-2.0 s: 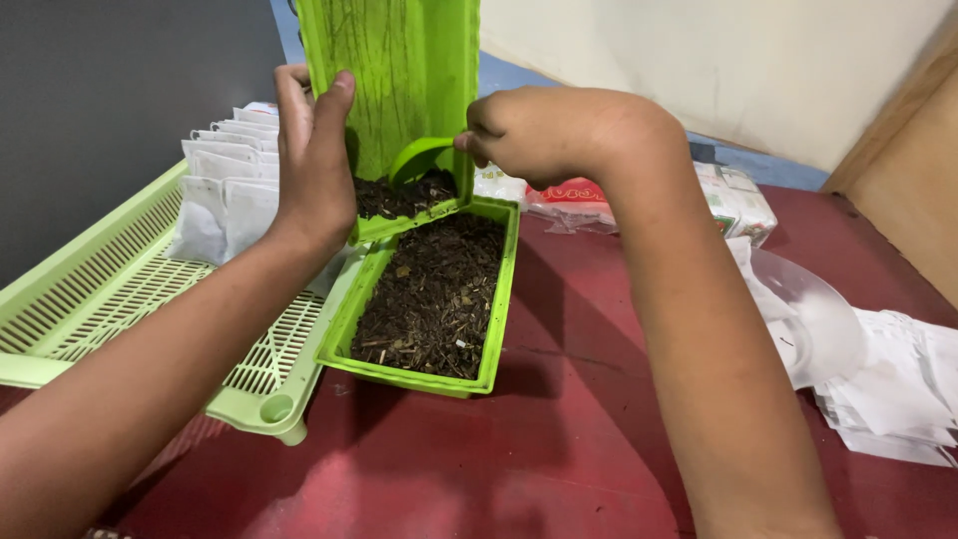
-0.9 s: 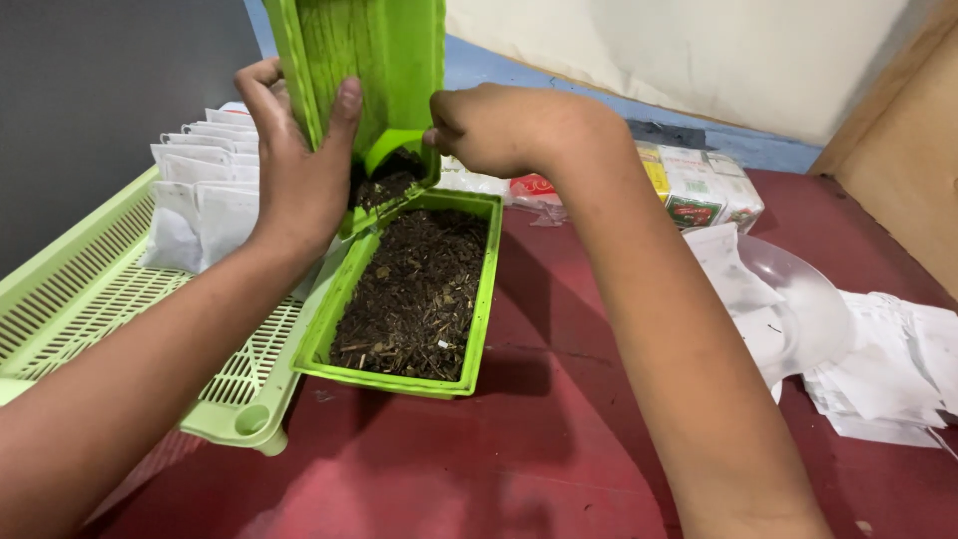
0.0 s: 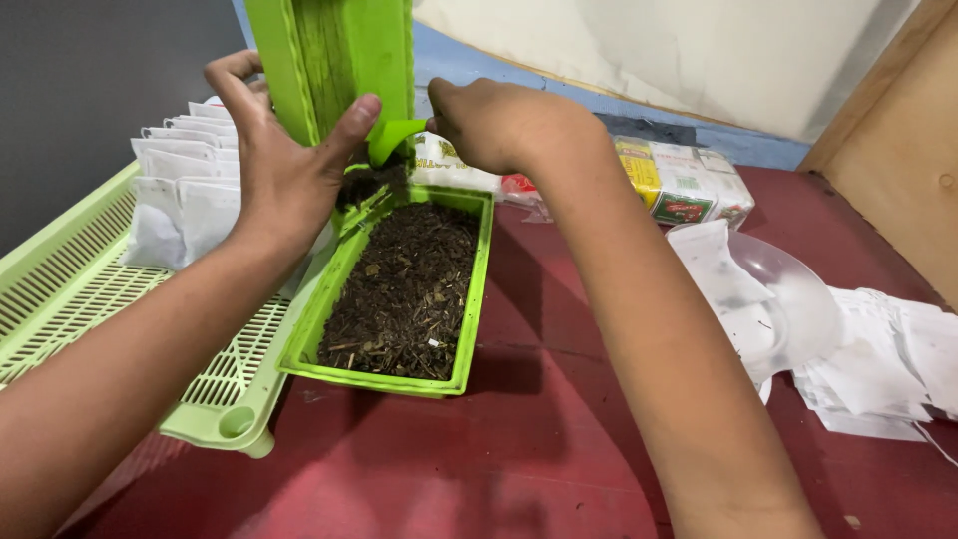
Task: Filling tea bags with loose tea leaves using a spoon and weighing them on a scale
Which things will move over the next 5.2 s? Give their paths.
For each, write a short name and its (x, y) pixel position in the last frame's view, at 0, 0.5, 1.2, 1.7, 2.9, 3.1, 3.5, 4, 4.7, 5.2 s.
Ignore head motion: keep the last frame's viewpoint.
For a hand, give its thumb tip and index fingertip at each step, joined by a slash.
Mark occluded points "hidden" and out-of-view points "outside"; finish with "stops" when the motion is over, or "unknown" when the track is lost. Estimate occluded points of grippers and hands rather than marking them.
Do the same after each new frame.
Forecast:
green plastic tub: (341, 82) (354, 87) (352, 91) (357, 90) (328, 132) (332, 134) (332, 136) (345, 121) (353, 97) (365, 108)
green plastic spoon: (397, 135) (396, 126) (394, 117) (373, 132) (360, 217) (390, 229) (375, 200) (385, 200) (408, 150) (433, 148)
left hand: (375, 93)/(270, 68) (383, 99)/(282, 71) (362, 87)/(277, 67) (352, 68)/(275, 61) (334, 152)/(252, 141) (318, 158)/(254, 150) (315, 168)/(251, 140) (349, 167)/(262, 118) (347, 214)/(241, 96) (353, 217)/(260, 105)
right hand: (436, 129)/(458, 126) (423, 133)/(442, 122) (465, 130)/(454, 121) (393, 127)/(440, 145) (383, 202)/(456, 196) (417, 192)/(465, 206) (418, 169)/(447, 192) (420, 168)/(435, 188) (436, 140)/(461, 146) (478, 183)/(509, 194)

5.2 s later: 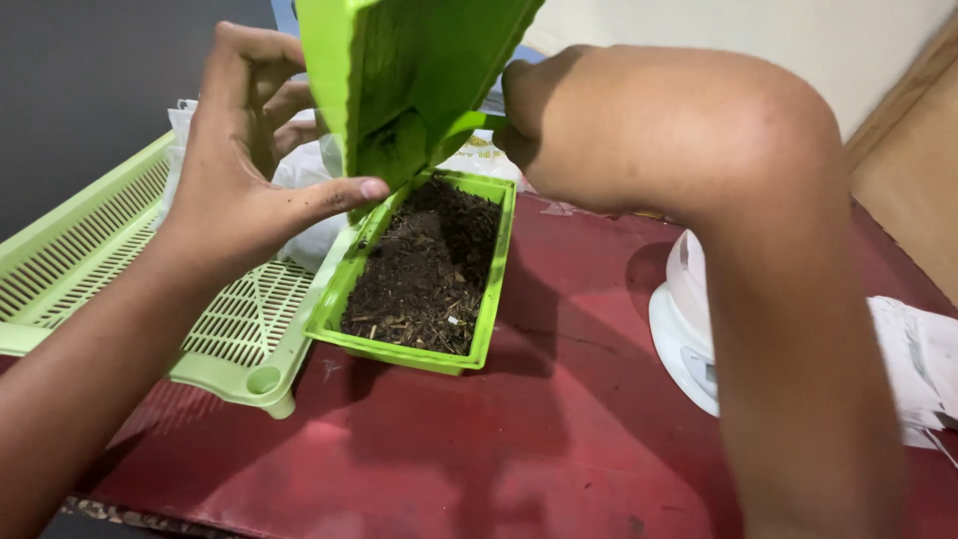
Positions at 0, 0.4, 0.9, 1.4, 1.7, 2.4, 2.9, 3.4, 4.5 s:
green plastic tub: (407, 82) (407, 69) (459, 71) (518, 109) (486, 75) (411, 60) (400, 69) (453, 85) (407, 70)
green plastic spoon: (467, 126) (463, 179) (643, 79) (618, 46) (602, 25) outside (554, 66) hidden hidden
left hand: (387, 188)/(308, 73) (400, 208)/(305, 62) (414, 227)/(344, 101) (408, 259)/(364, 120) (399, 251)/(347, 115) (376, 186)/(308, 88) (376, 181)/(308, 90) (389, 225)/(341, 110) (362, 183)/(298, 98)
right hand: (509, 162)/(536, 176) (504, 223)/(534, 191) (756, 116)/(698, 90) unknown

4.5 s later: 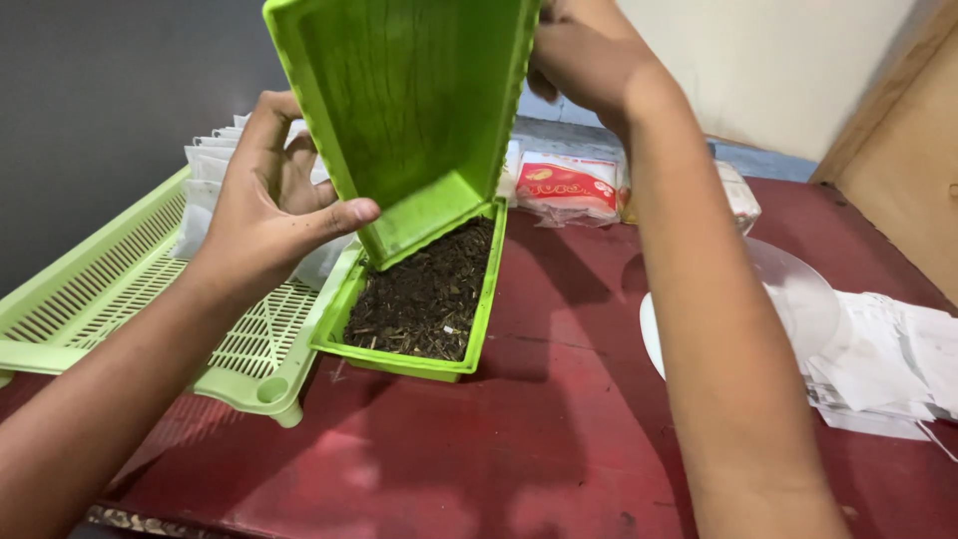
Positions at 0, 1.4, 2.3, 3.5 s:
green plastic tub: (412, 108) (357, 125) (337, 140) (418, 262)
green plastic tub of tea leaves: (418, 286) (418, 286) (418, 286) (570, 298)
green plastic spoon: hidden (592, 96) (605, 233) (790, 282)
left hand: (375, 208)/(318, 137) (293, 125)/(266, 96) (219, 90)/(269, 95) (372, 197)/(357, 232)
right hand: (536, 79)/(503, 86) (551, 35)/(558, 94) (511, 281)/(524, 285) (679, 323)/(673, 337)

